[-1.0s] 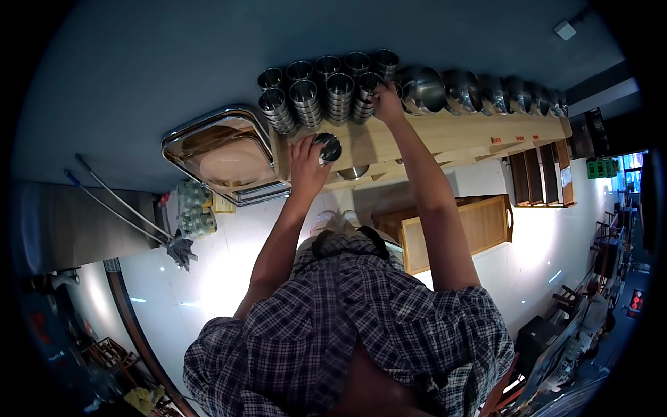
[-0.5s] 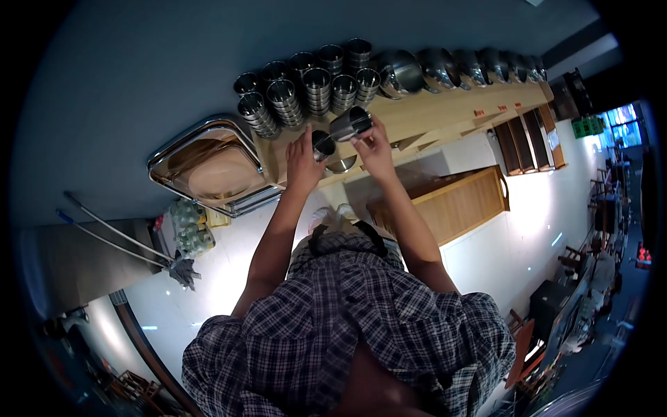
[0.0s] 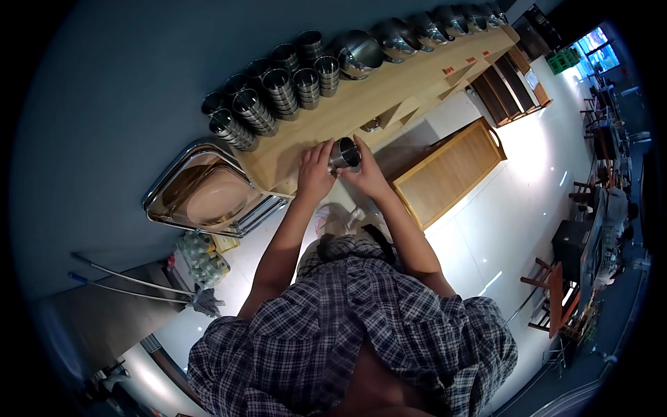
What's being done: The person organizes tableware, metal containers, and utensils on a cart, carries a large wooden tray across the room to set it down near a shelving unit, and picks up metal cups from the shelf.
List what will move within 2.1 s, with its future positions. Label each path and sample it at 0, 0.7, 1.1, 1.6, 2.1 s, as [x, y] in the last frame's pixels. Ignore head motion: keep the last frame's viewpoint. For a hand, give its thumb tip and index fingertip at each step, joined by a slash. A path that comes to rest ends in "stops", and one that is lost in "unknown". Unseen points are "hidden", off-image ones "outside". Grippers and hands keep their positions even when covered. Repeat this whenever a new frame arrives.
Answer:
stainless steel cup: [335, 158] [435, 226] [448, 249] hidden hidden
stainless steel cup: [346, 153] [441, 217] [455, 244] [460, 255] [467, 256]
left hand: [336, 170]/[332, 140] [432, 231]/[432, 211] [446, 253]/[444, 234] [457, 265]/[451, 249] [466, 265]/[464, 253]
right hand: [340, 171]/[355, 137] [435, 227]/[441, 200] [458, 259]/[459, 231] [458, 270]/[469, 246] [472, 266]/[474, 255]

